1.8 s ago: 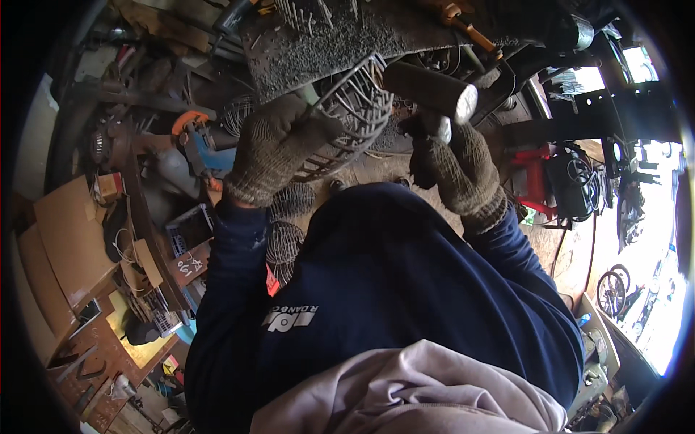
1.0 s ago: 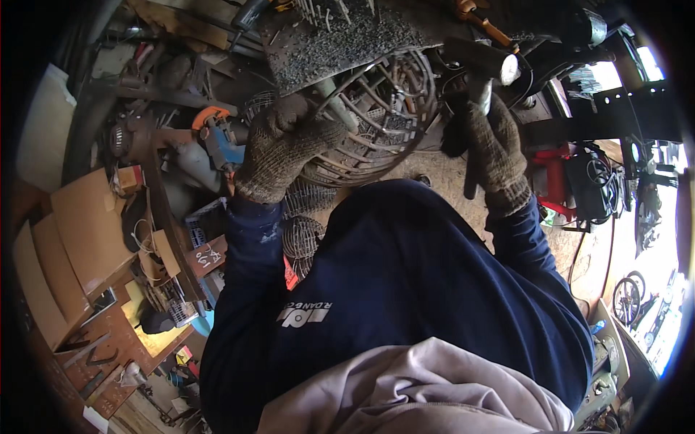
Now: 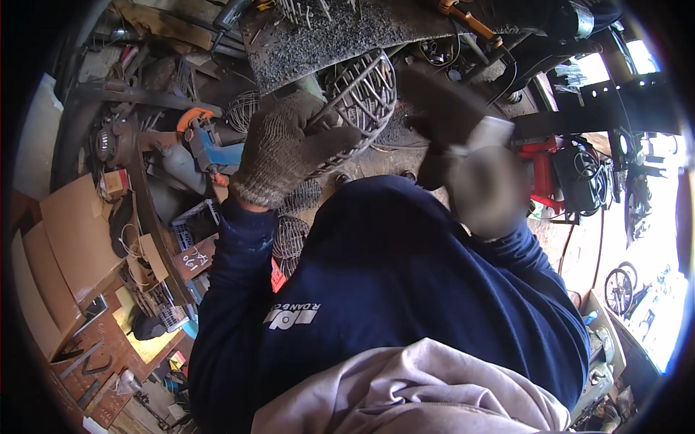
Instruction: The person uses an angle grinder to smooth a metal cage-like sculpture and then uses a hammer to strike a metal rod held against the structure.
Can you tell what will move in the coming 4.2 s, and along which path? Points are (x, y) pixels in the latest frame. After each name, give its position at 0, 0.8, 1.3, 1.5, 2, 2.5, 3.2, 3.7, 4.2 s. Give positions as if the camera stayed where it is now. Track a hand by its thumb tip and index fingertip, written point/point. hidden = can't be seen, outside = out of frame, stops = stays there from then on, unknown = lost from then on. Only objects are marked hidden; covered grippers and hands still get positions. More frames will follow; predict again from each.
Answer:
curved metal wire cage: (353, 111) (381, 116) (372, 103) (371, 106) (366, 114) (378, 119) (363, 101) (374, 100) (368, 99)
steel hammer with cylindrical head: (454, 111) (466, 68) (468, 81) (476, 78) (482, 68) (481, 66) (413, 119) (488, 113) (432, 92)
left hand: (351, 135)/(326, 127) (318, 117)/(314, 110) (287, 91)/(300, 76) (285, 116)/(288, 91) (277, 120)/(274, 100) (311, 107)/(315, 103) (298, 109)/(299, 109) (305, 97)/(308, 103) (311, 89)/(311, 95)
right hand: (430, 156)/(420, 130) (435, 105)/(442, 79) (448, 93)/(438, 83) (458, 85)/(446, 77) (458, 89)/(452, 75) (451, 79)/(449, 74) (417, 154)/(405, 124) (472, 152)/(453, 108) (455, 128)/(430, 113)

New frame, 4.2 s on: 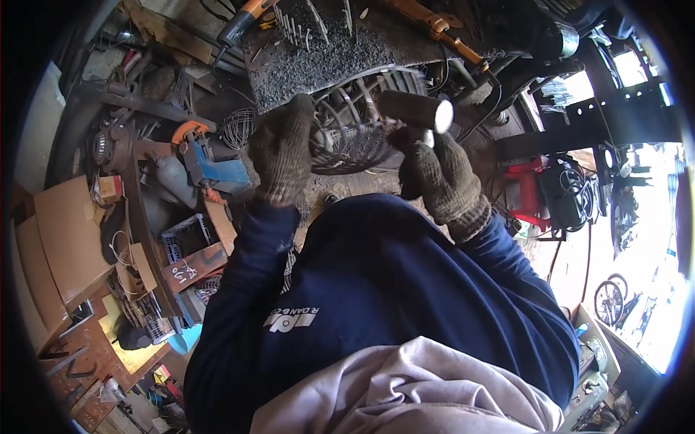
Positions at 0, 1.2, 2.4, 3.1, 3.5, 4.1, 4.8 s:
curved metal wire cage: (358, 122) (363, 114) (391, 119) (398, 130) (409, 123) (380, 113) (391, 110)
steel hammer with cylindrical head: (417, 115) (501, 112) (496, 110) (502, 119) (512, 120) (442, 122) (468, 116)
left hand: (306, 110)/(306, 116) (299, 100)/(298, 107) (301, 100)/(317, 115) (348, 102)/(351, 111) (343, 118)/(343, 114) (324, 110)/(324, 110) (322, 106)/(321, 107)
right hand: (436, 148)/(415, 135) (450, 136)/(435, 112) (477, 119)/(463, 114) (471, 133)/(463, 112) (481, 126)/(473, 112) (444, 155)/(426, 125) (464, 150)/(426, 143)

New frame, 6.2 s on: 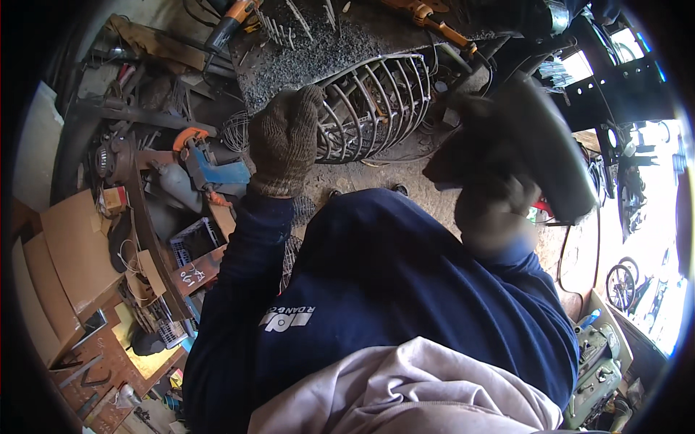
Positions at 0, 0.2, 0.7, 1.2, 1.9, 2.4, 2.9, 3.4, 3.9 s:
curved metal wire cage: (369, 111) (357, 109) (369, 110) (372, 107) (393, 108) (392, 113) (409, 124) (422, 126) (410, 115)
steel hammer with cylindrical head: (539, 150) (412, 113) (483, 125) (484, 91) (497, 91) (489, 90) (479, 92) (483, 92) (493, 95)
left hand: (315, 94)/(316, 96) (315, 93)/(310, 96) (316, 95)/(315, 101) (284, 98)/(294, 98) (307, 89)/(315, 99) (319, 115)/(316, 101) (367, 139)/(356, 126) (383, 159)/(373, 136) (338, 157)/(349, 131)
right hand: (481, 163)/(462, 114) (410, 151)/(415, 116) (413, 149)/(415, 122) (463, 105)/(465, 85) (488, 104)/(462, 100) (477, 100)/(456, 91) (471, 101)/(448, 98) (474, 100)/(454, 92) (475, 97)/(465, 85)

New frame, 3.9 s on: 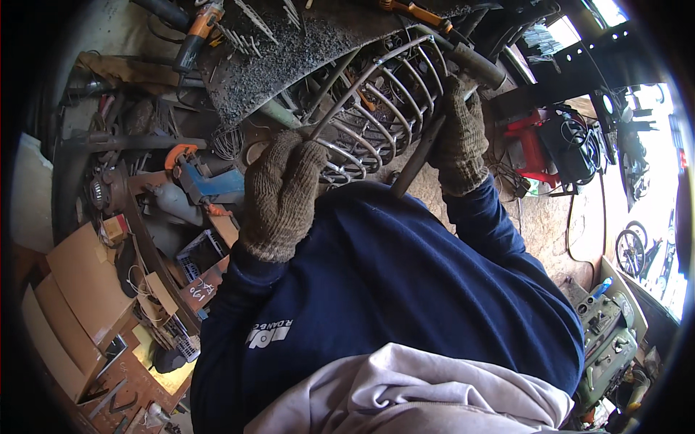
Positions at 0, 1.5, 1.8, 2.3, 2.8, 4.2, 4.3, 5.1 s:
curved metal wire cage: (380, 113) (335, 111) (325, 119) (313, 117) (305, 122) (296, 129) (297, 125) (317, 127)
steel hammer with cylindrical head: (471, 76) (406, 106) (370, 129) (360, 165) (357, 142) (371, 100) (374, 98) (428, 91)
left hand: (310, 170)/(315, 144) (299, 154)/(309, 135) (307, 150)/(304, 136) (302, 142)/(287, 146) (286, 137)/(277, 138) (260, 136)/(257, 131) (258, 136)/(256, 133) (252, 146)/(247, 139)
right hand: (450, 82)/(440, 69) (391, 128)/(387, 89) (368, 148)/(359, 108) (360, 164)/(343, 121) (358, 156)/(350, 115) (369, 122)/(375, 98) (371, 120)/(378, 97) (397, 115)/(404, 72)

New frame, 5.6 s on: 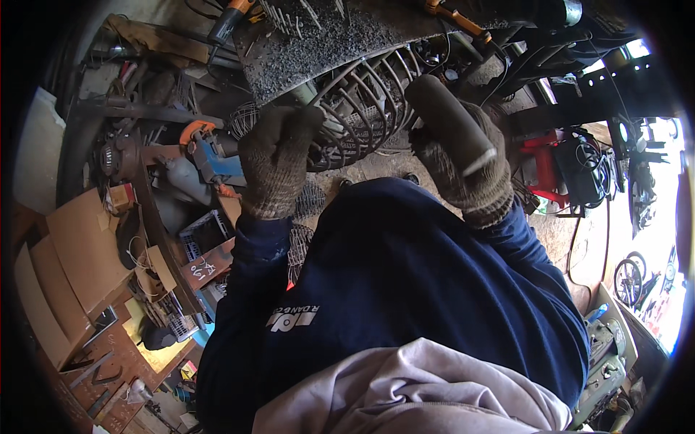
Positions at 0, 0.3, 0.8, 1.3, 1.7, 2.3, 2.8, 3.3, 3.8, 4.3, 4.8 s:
curved metal wire cage: (361, 111) (354, 109) (344, 111) (364, 98) (377, 103) (381, 102) (383, 103) (381, 100) (385, 90) (390, 104) (402, 107)
steel hammer with cylindrical head: (450, 126) (394, 119) (419, 87) (477, 87) (486, 90) (491, 80) (491, 90) (485, 75) (497, 79) (498, 100) (499, 103)
left hand: (314, 119)/(309, 114) (315, 124)/(316, 114) (308, 120)/(308, 112) (297, 119)/(293, 109) (303, 124)/(307, 104) (302, 108)/(303, 92) (319, 79)/(341, 85) (322, 103)/(325, 97) (309, 93)/(324, 93) (319, 121)/(340, 94) (351, 124)/(349, 98)
right hand: (415, 140)/(421, 89) (401, 134)/(404, 98) (412, 101)/(413, 80) (447, 97)/(448, 76) (459, 94)/(455, 78) (465, 86)/(456, 79) (458, 87)/(452, 83) (459, 79)/(455, 74) (463, 78)/(456, 72) (457, 96)/(455, 82) (470, 99)/(454, 88)

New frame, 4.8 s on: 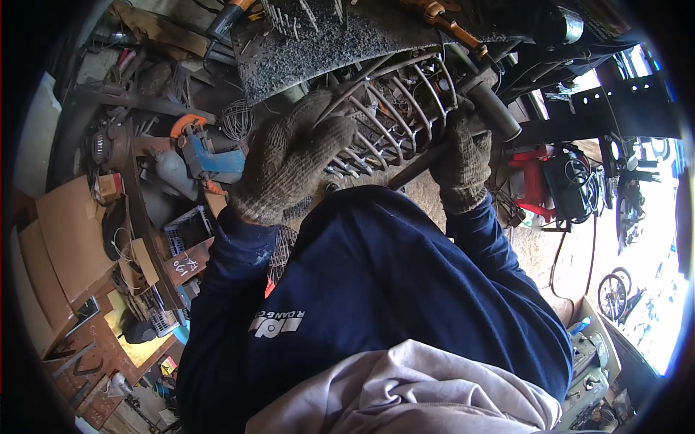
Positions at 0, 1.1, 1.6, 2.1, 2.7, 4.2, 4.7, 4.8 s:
curved metal wire cage: (389, 115) (347, 109) (340, 108) (342, 111) (348, 111) (386, 90) (326, 67) (321, 69)
steel hammer with cylindrical head: (486, 115) (394, 133) (415, 134) (401, 125) (418, 179) (509, 84) (459, 125) (423, 130)
left hand: (336, 130)/(336, 104) (318, 128)/(307, 120) (307, 120)/(304, 112) (320, 119)/(301, 112) (318, 116)/(300, 117) (322, 64)/(318, 45) (280, 89)/(285, 64) (280, 86)/(273, 61)
right hand: (457, 110)/(443, 99) (375, 158)/(372, 123) (385, 145)/(390, 112) (381, 159)/(389, 120) (383, 176)/(387, 126) (473, 99)/(480, 67) (431, 157)/(433, 114) (405, 168)/(407, 129)

